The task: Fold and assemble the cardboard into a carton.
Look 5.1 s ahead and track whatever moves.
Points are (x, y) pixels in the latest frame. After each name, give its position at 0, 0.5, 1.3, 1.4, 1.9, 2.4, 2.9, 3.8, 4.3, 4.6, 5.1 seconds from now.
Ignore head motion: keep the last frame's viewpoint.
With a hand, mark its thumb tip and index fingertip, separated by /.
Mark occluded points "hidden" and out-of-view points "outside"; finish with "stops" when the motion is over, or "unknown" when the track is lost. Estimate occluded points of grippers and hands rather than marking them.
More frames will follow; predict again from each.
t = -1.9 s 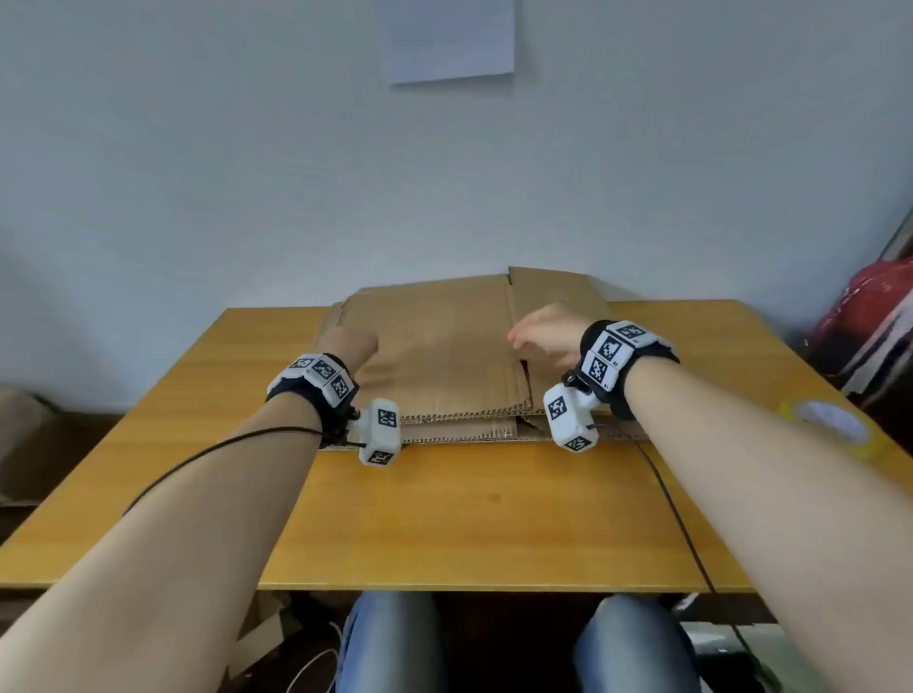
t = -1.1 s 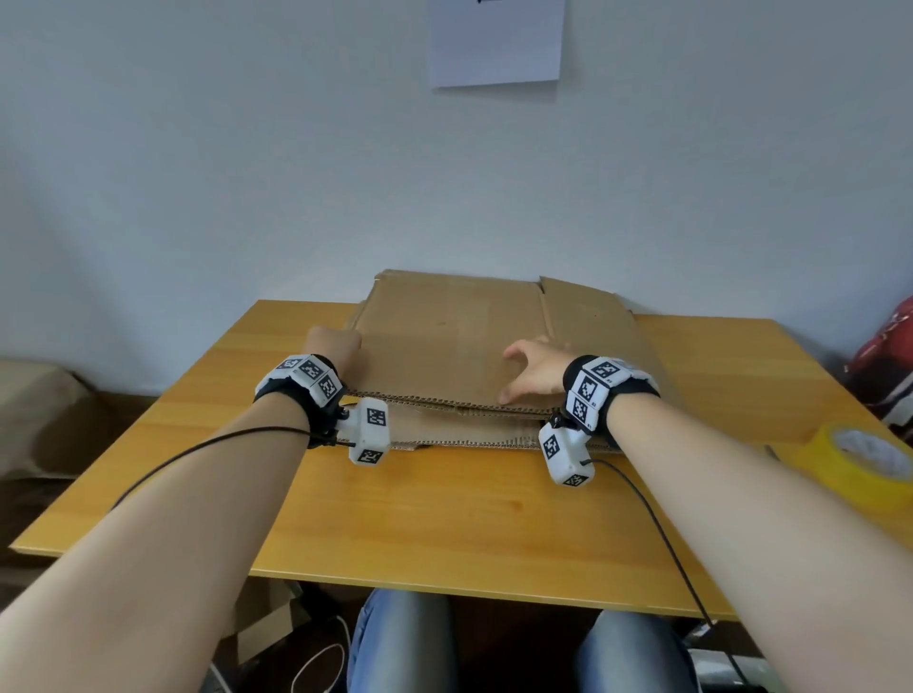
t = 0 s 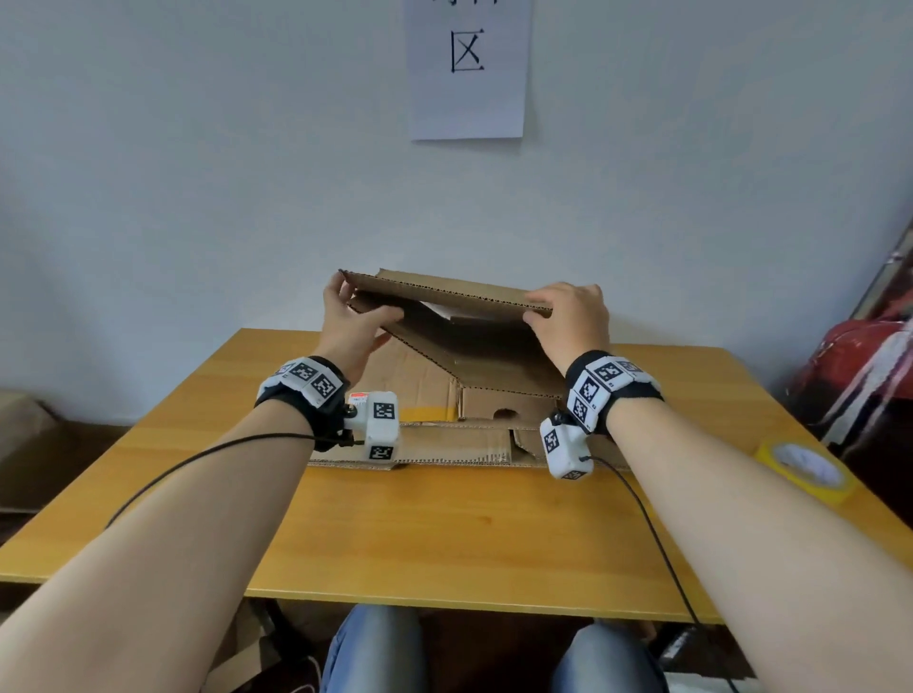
brown cardboard carton: (464, 326) (490, 331) (486, 272) (475, 275) (469, 327) (475, 327) (497, 322) (513, 317) (514, 330) stops
left hand: (399, 317)/(355, 276) (388, 324)/(390, 298) (336, 248)/(332, 205) (327, 253)/(328, 208) (347, 304)/(348, 278) (391, 290)/(386, 299) (434, 280)/(392, 279) (409, 274)/(412, 265) (410, 312)/(399, 283) (416, 320)/(406, 301) (422, 314)/(403, 340)
right hand: (527, 306)/(524, 295) (589, 319)/(602, 311) (637, 218)/(632, 248) (622, 227)/(616, 252) (594, 259)/(591, 264) (626, 275)/(597, 287) (636, 274)/(606, 283) (624, 292)/(623, 287) (613, 345)/(625, 310) (611, 340)/(629, 328) (610, 338)/(623, 363)

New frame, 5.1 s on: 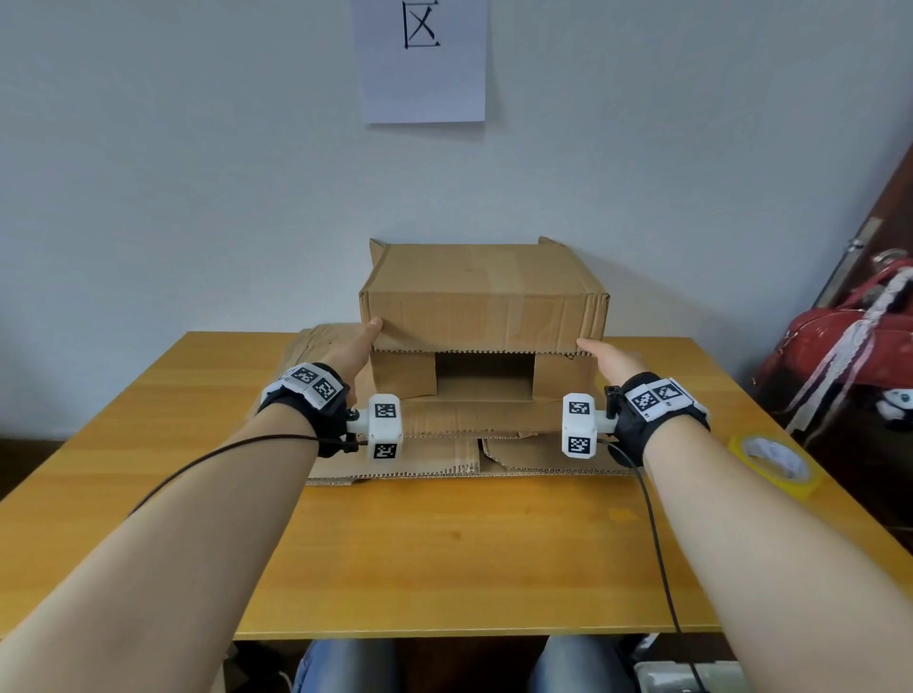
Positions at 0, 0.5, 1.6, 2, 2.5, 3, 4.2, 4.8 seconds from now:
brown cardboard carton: (482, 333) (480, 320) (484, 289) (459, 287) (443, 306) (445, 310) stops
left hand: (378, 317)/(360, 345) (379, 319)/(376, 325) (370, 289)/(370, 308) (337, 392)/(341, 352) (327, 390)/(329, 371) (307, 288)/(283, 262) (390, 242)/(387, 224) (450, 274)/(442, 228)
right hand: (580, 338)/(593, 362) (616, 324)/(613, 334) (601, 306)/(596, 321) (569, 401)/(577, 358) (564, 391)/(564, 368) (601, 295)/(589, 276) (566, 222)/(589, 221) (613, 237)/(603, 231)

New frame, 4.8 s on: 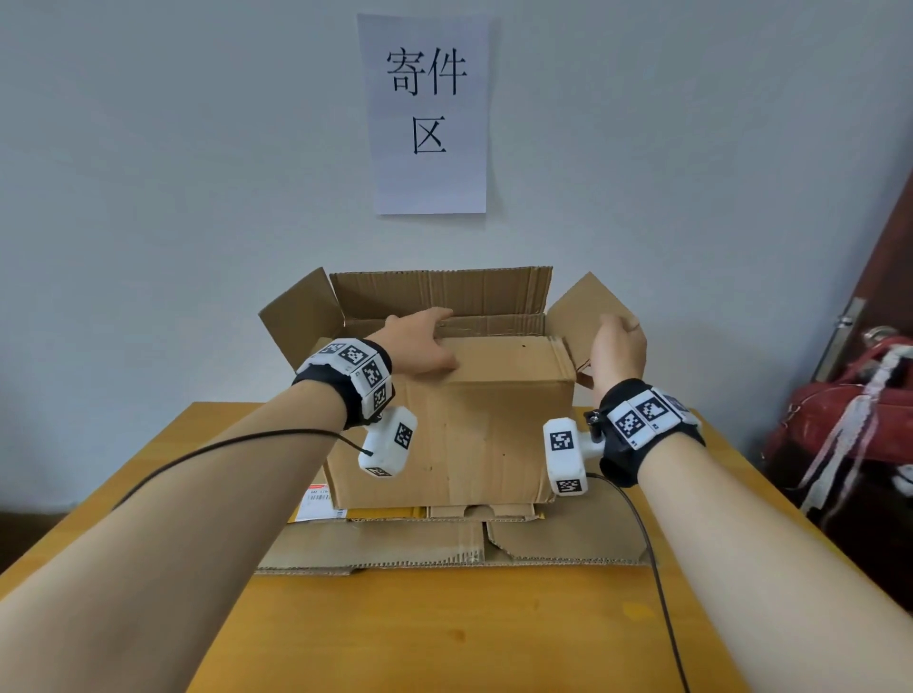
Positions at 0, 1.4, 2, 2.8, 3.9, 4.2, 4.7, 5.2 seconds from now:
brown cardboard carton: (454, 393) (449, 378) (444, 377) (438, 379) (454, 361) (456, 358) (465, 364) (466, 373)
left hand: (454, 358)/(446, 313) (451, 389)/(439, 374) (450, 407)/(443, 356) (434, 423)/(435, 432) (486, 419)/(484, 403) (466, 381)/(468, 373) (400, 363)/(348, 320) (341, 349)/(374, 340)
right hand: (609, 325)/(599, 319) (533, 335)/(555, 315) (543, 314)/(524, 291) (435, 324)/(443, 294) (538, 287)/(534, 287) (531, 362)/(527, 338) (558, 360)/(580, 315) (611, 345)/(591, 333)

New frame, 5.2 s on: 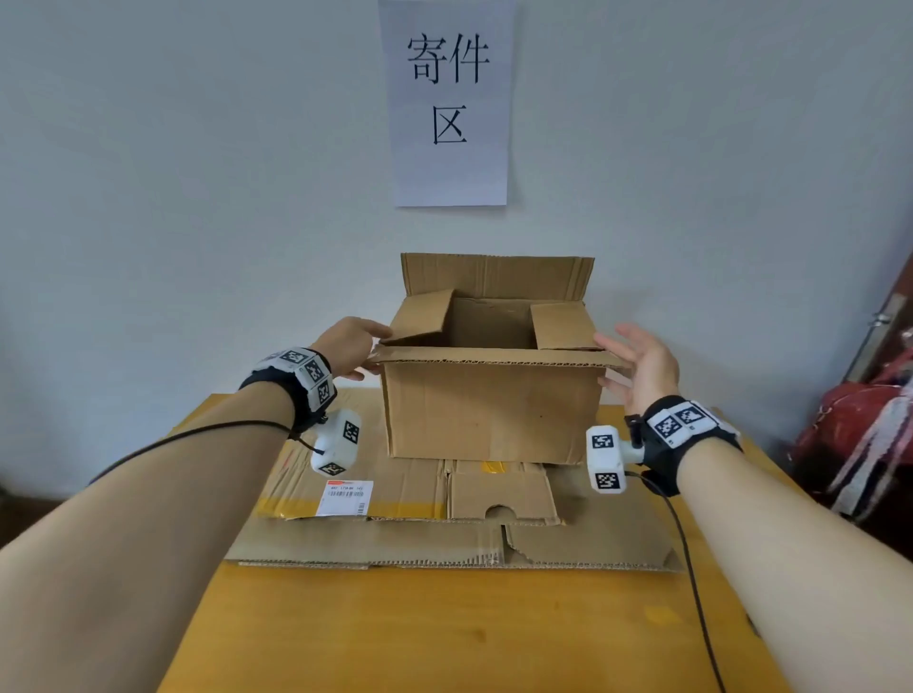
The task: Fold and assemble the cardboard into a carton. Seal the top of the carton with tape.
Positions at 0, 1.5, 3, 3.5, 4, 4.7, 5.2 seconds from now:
brown cardboard carton: (488, 369) (486, 403) (503, 421) (527, 420) (524, 421) (500, 418) (499, 417)
roll of yellowish packing tape: hidden hidden (849, 549) hidden hidden (527, 294) (485, 328)
left hand: (361, 343)/(394, 334) (370, 339)/(356, 366) (514, 361)/(500, 365) (519, 373)/(514, 376) (514, 373)/(508, 369) (474, 299)/(477, 306) (489, 328)/(486, 341)
right hand: (639, 342)/(618, 329) (607, 340)/(614, 341) (654, 394)/(639, 403) (740, 544)/(751, 555) (743, 480)/(746, 496) (531, 277)/(553, 282) (497, 309)/(496, 322)

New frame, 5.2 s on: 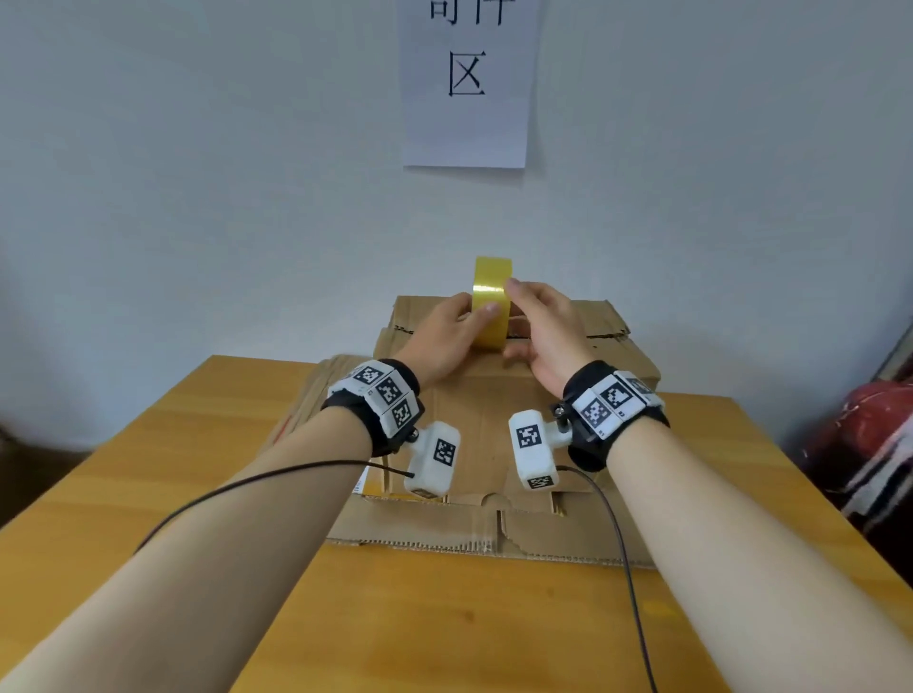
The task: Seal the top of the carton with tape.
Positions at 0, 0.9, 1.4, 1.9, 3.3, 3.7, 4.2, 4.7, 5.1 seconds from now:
roll of yellowish packing tape: (491, 300) (498, 306) (500, 305) (495, 309) (518, 313) (502, 311) (504, 298) (492, 302) (486, 298)
left hand: (496, 301)/(493, 316) (491, 321)/(488, 319) (486, 310)/(482, 305) (489, 309)/(489, 315) (508, 341)/(506, 323) (499, 333)/(485, 336) (509, 334)/(488, 308) (505, 317)/(466, 274) (479, 284)/(454, 281)
right hand: (506, 281)/(504, 295) (506, 298)/(506, 307) (504, 312)/(504, 300) (503, 312)/(506, 313) (528, 286)/(511, 289) (503, 313)/(489, 306) (533, 283)/(505, 290) (515, 298)/(499, 297) (514, 289)/(501, 289)

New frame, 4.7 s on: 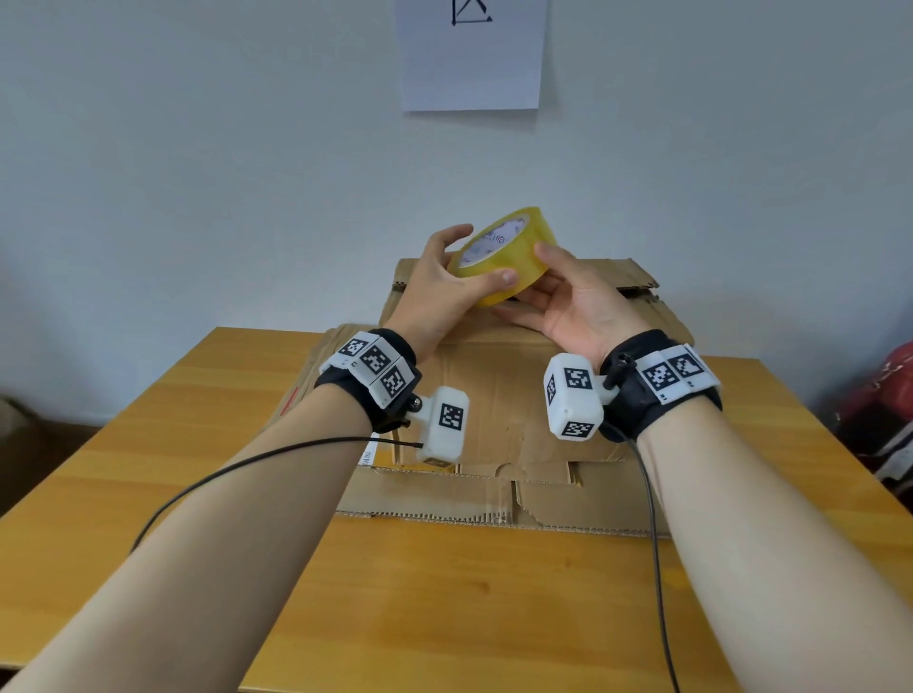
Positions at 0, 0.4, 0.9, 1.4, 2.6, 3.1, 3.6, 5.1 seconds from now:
roll of yellowish packing tape: (505, 256) (497, 251) (480, 242) (502, 253) (475, 257) stops
left hand: (519, 275)/(475, 228) (489, 237)/(461, 237) (423, 208)/(471, 236) (471, 219)/(472, 248) (496, 249)/(444, 237) (501, 250)/(443, 232) (497, 253)/(439, 233) (505, 253)/(438, 235)
right hand: (530, 253)/(512, 253) (529, 243)/(514, 245) (528, 256)/(519, 251) (539, 242)/(522, 246) (525, 263)/(528, 261) stops

